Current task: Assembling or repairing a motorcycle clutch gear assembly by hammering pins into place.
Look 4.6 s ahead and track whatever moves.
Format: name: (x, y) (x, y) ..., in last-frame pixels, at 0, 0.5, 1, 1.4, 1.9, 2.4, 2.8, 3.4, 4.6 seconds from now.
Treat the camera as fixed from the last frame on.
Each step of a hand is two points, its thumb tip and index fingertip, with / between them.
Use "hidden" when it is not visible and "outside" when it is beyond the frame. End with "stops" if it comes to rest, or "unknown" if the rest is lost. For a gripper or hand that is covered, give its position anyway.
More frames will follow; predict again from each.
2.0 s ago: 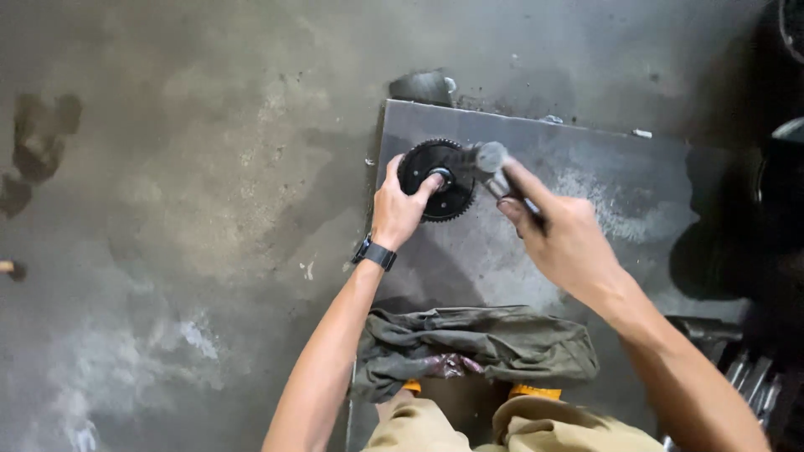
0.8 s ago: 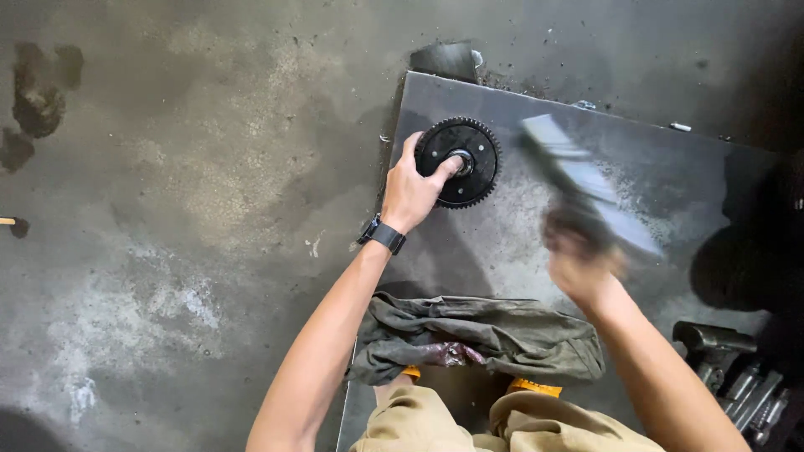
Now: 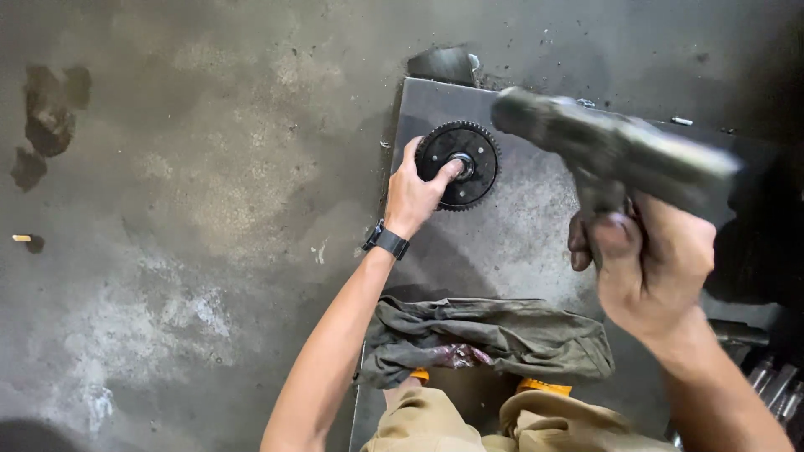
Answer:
steel hammer with cylindrical head: (601, 169) (644, 170) (620, 188) (615, 190) (572, 192) (548, 172) (566, 193) (504, 178) (610, 196)
right hand: (594, 211)/(587, 168) (609, 212)/(611, 168) (571, 196)/(570, 164) (569, 205)/(564, 174) (558, 216)/(563, 200) (554, 202)/(558, 192) (537, 208)/(544, 166) (526, 205)/(528, 167) (583, 230)/(578, 211)

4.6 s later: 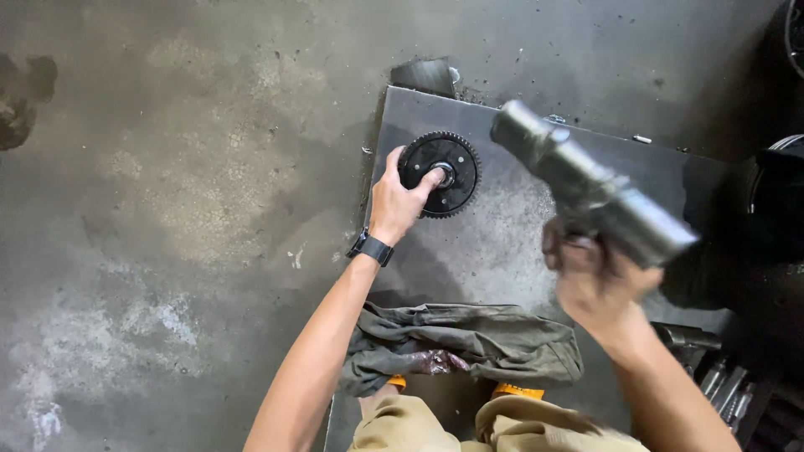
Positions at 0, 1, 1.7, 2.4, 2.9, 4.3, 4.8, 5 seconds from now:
steel hammer with cylindrical head: (583, 201) (560, 190) (507, 178) (500, 184) (489, 174) (497, 186) (498, 170) (536, 183)
right hand: (559, 233)/(553, 215) (540, 223)/(547, 197) (501, 205)/(510, 158) (508, 207)/(511, 174) (501, 192)/(506, 159) (506, 208)/(510, 178) (499, 198)/(505, 152) (527, 206)/(526, 179)

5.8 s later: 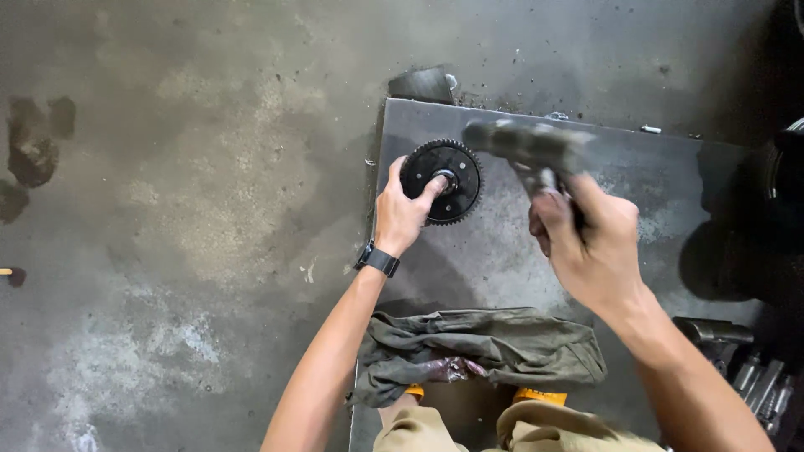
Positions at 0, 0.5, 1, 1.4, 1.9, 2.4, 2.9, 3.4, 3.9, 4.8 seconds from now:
black toothed clutch gear assembly: (441, 182) (440, 183) (442, 182) (441, 181) (442, 183) (443, 178) (444, 178) (439, 182) (435, 225) (453, 270)
steel hammer with cylindrical head: (535, 163) (551, 195) (519, 193) (530, 185) (530, 172) (499, 184) (496, 187) (565, 209) (569, 221) (569, 221)
left hand: (441, 180)/(408, 156) (442, 180)/(408, 156) (442, 179)/(409, 155) (442, 179)/(409, 154) (442, 179)/(409, 154) (441, 180)/(406, 155) (442, 178)/(410, 152) (432, 179)/(426, 171) (422, 235)/(412, 206) (446, 271)/(446, 239)
right hand: (532, 196)/(530, 176) (541, 219)/(541, 184) (516, 216)/(517, 189) (517, 215)/(518, 174) (532, 197)/(534, 197) (517, 207)/(518, 167) (503, 210)/(510, 163) (569, 244)/(580, 216) (499, 272)/(507, 223) (488, 259)/(478, 226)

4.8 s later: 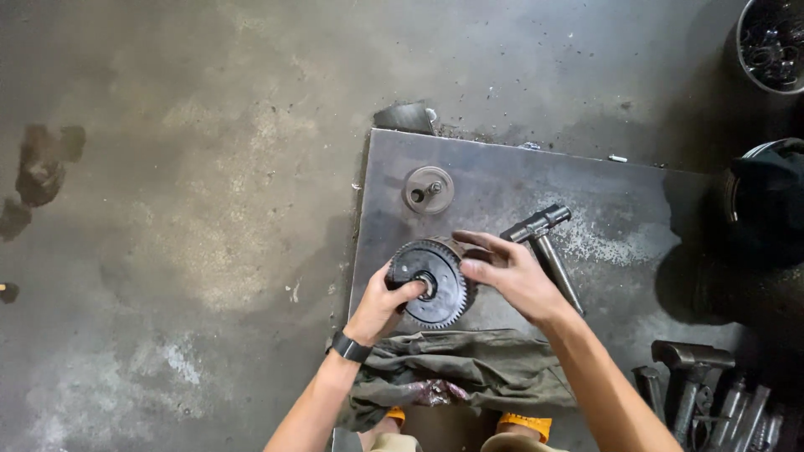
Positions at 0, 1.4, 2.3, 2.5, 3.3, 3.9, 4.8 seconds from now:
black toothed clutch gear assembly: (428, 284) (425, 199) (417, 167) (416, 166) (417, 200) (423, 213) (424, 213)
steel hammer with cylindrical head: (545, 245) (545, 245) (545, 245) (545, 245) (545, 245) (545, 245) (482, 211)
left hand: (422, 284)/(424, 255) (429, 197)/(395, 171) (415, 169)/(391, 136) (418, 167)/(396, 137) (420, 197)/(400, 176) (426, 210)/(393, 187) (423, 211)/(396, 187)
right hand: (460, 272)/(453, 242) (461, 196)/(458, 186) (460, 165)/(462, 148) (451, 159)/(458, 151) (465, 186)/(461, 187) (481, 213)/(476, 187) (489, 243)/(498, 200)

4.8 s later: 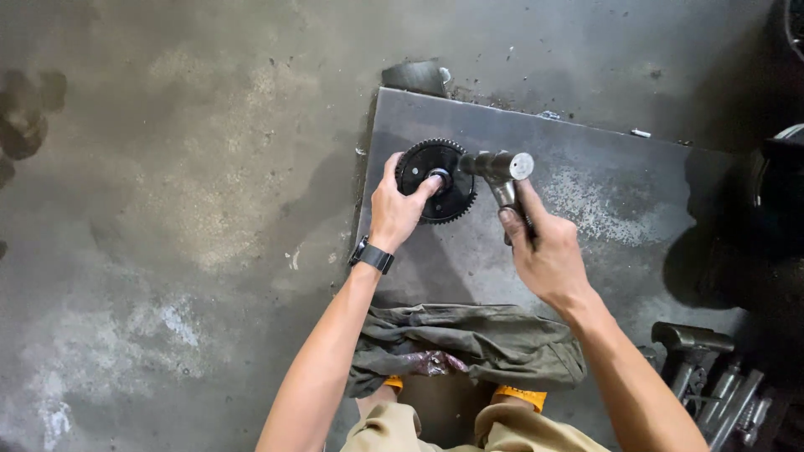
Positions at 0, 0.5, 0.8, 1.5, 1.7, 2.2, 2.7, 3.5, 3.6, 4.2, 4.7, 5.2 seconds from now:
steel hammer with cylindrical head: (500, 181) (542, 183) (588, 184) (499, 191) (560, 185) (565, 201) (563, 199) (495, 183) (489, 184) (511, 178) (533, 193) (583, 174)
right hand: (506, 216)/(519, 169) (519, 217)/(525, 190) (569, 230)/(559, 207) (504, 216)/(514, 202) (546, 233)/(547, 199) (549, 245)/(548, 237) (545, 238)/(549, 208) (500, 213)/(512, 167) (494, 212)/(503, 170) (508, 217)/(516, 192) (519, 230)/(527, 184) (570, 214)/(565, 183)

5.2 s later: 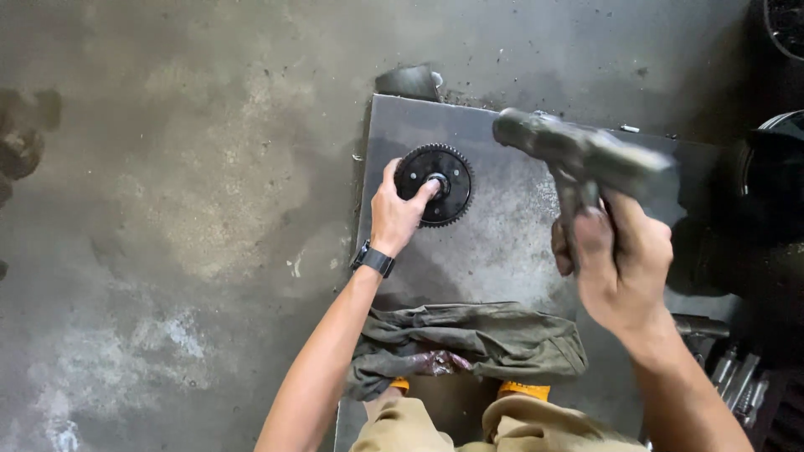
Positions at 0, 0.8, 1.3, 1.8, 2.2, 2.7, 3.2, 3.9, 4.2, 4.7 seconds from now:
steel hammer with cylindrical head: (578, 173) (527, 154) (534, 165) (566, 172) (504, 186) (569, 171) (590, 180) (495, 188) (552, 217) (503, 203)
right hand: (568, 213)/(561, 182) (530, 198)/(531, 162) (535, 209)/(535, 195) (543, 215)/(550, 193) (516, 222)/(514, 197) (546, 215)/(544, 185) (576, 219)/(569, 181) (506, 215)/(510, 192) (523, 232)/(526, 183) (497, 226)/(500, 183)

